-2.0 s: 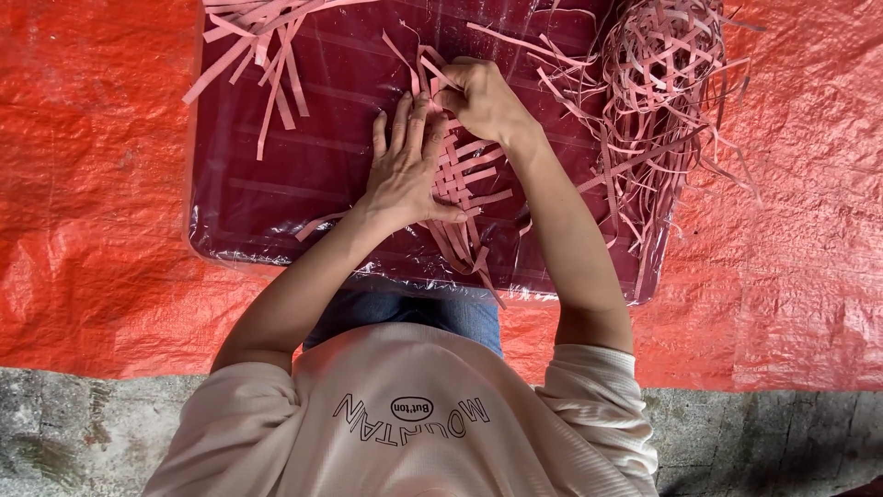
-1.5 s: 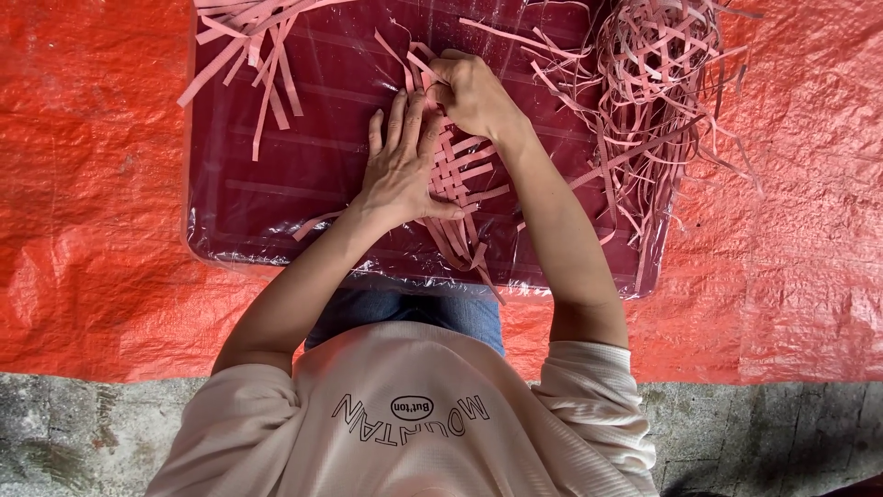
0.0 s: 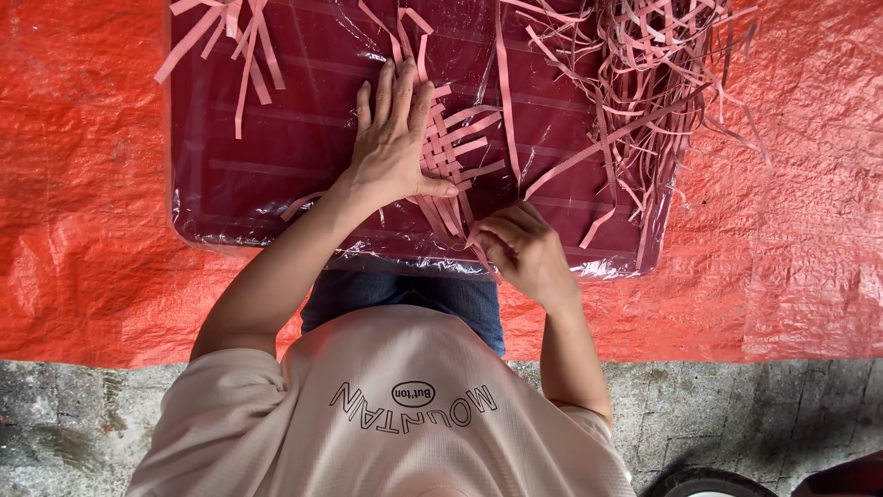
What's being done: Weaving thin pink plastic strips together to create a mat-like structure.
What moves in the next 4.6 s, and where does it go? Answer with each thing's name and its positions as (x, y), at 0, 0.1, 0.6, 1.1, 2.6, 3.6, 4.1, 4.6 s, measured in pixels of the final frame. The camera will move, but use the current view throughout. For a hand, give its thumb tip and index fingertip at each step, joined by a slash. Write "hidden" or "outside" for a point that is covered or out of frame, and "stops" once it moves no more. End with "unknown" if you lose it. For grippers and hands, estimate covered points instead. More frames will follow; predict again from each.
left hand: (457, 198)/(425, 78) (456, 197)/(425, 78) (455, 197)/(424, 78) (448, 111)/(424, 98) (436, 203)/(430, 81) (443, 205)/(430, 81) (398, 169)/(428, 81) (408, 133)/(426, 80)
right hand: (476, 237)/(475, 231) (467, 247)/(474, 229) (463, 248)/(472, 217) (439, 221)/(442, 202) (446, 259)/(454, 230) (443, 237)/(448, 229) (439, 256)/(451, 226) (444, 241)/(455, 236)

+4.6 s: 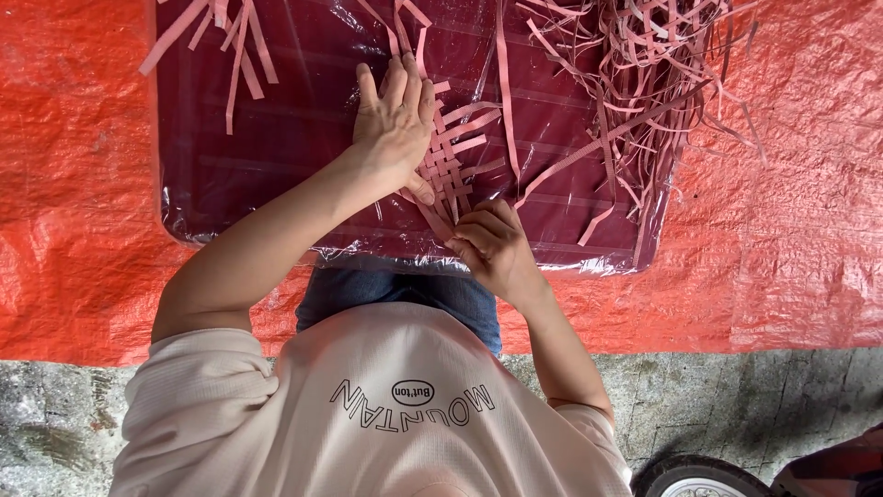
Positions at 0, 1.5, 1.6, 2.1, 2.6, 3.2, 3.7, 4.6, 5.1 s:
left hand: (407, 128)/(426, 74) (393, 170)/(430, 72) (418, 153)/(427, 87) (403, 177)/(426, 81) (421, 194)/(421, 85) (408, 190)/(422, 86) (415, 202)/(423, 86) (429, 199)/(422, 89) (411, 178)/(424, 85)
right hand: (446, 241)/(457, 235) (438, 245)/(450, 239) (439, 230)/(460, 243) (453, 216)/(469, 224) (434, 215)/(448, 217) (438, 210)/(444, 211) (440, 200)/(450, 198) (428, 200)/(431, 200) (427, 206)/(428, 201)

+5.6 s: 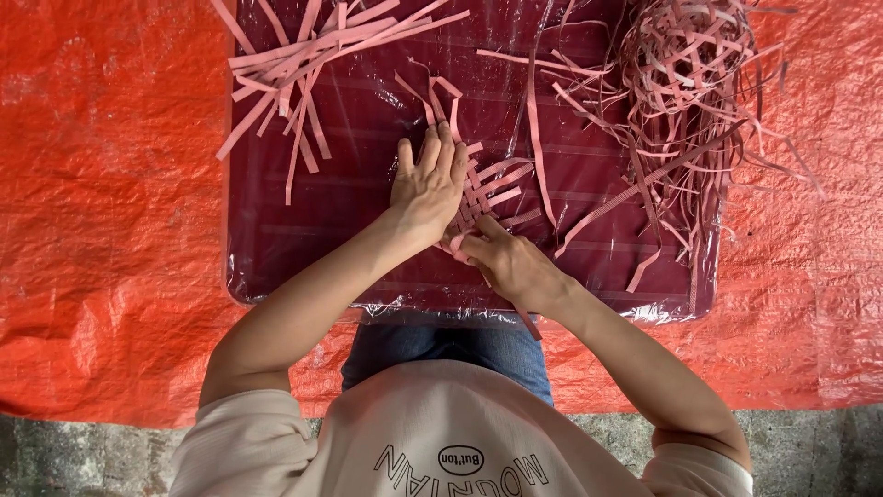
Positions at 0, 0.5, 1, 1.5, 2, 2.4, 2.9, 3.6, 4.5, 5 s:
left hand: (435, 231)/(457, 150) (467, 261)/(455, 152) (465, 262)/(456, 153) (467, 267)/(457, 152) (457, 263)/(458, 148) (439, 256)/(460, 147) (446, 255)/(458, 150) (436, 252)/(460, 146) (443, 215)/(455, 143) (442, 203)/(456, 144)
right hand: (462, 257)/(461, 258) (480, 274)/(504, 290) (493, 264)/(487, 276) (478, 261)/(487, 258) (496, 253)/(478, 242) (482, 269)/(476, 259) (475, 255)/(479, 251) (463, 263)/(469, 248) (474, 254)/(470, 251) (473, 254)/(472, 250)

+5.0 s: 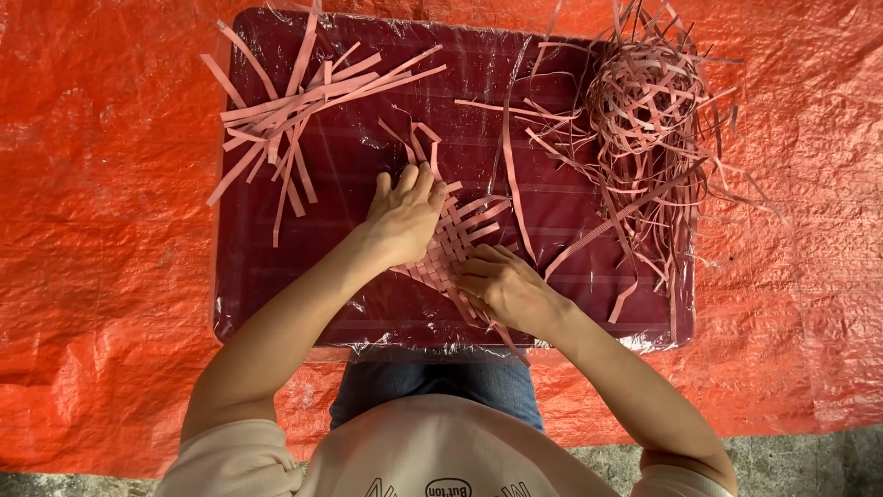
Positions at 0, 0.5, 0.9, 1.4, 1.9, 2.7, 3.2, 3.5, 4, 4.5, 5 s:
left hand: (426, 244)/(437, 188) (443, 277)/(436, 190) (447, 298)/(439, 189) (416, 270)/(437, 190) (435, 294)/(440, 179) (438, 284)/(437, 187) (422, 280)/(439, 185) (423, 280)/(437, 185) (422, 240)/(440, 184) (418, 232)/(442, 183) (425, 229)/(442, 183)
right hand: (455, 294)/(455, 289) (486, 285)/(477, 281) (470, 281)/(470, 290) (461, 317)/(454, 294) (471, 313)/(460, 284) (473, 304)/(479, 288) (478, 292)/(487, 287) (471, 299)/(480, 291) (462, 297)/(472, 293) (464, 289)/(477, 294) (482, 309)/(477, 293)

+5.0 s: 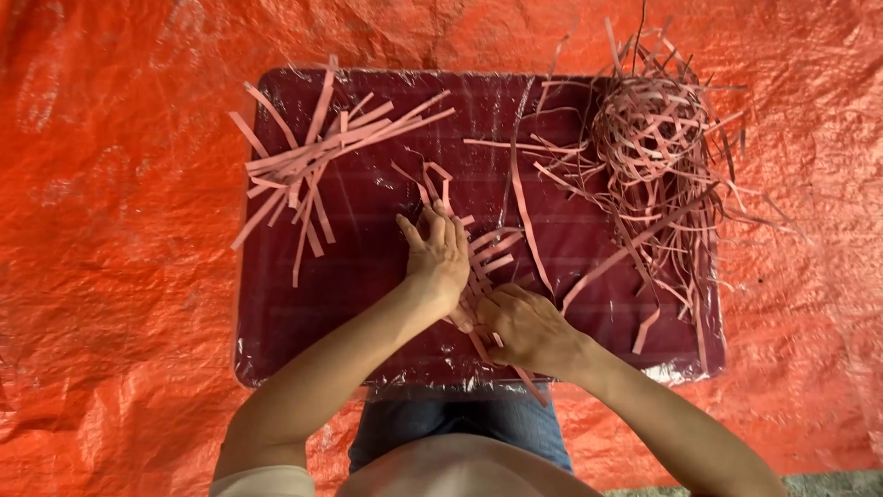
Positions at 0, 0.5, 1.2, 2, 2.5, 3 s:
right hand: (501, 346)/(495, 330) (501, 342)/(495, 333) (485, 328)/(472, 317) (485, 331)/(483, 323) (486, 335)/(484, 323) (485, 327)/(492, 325)

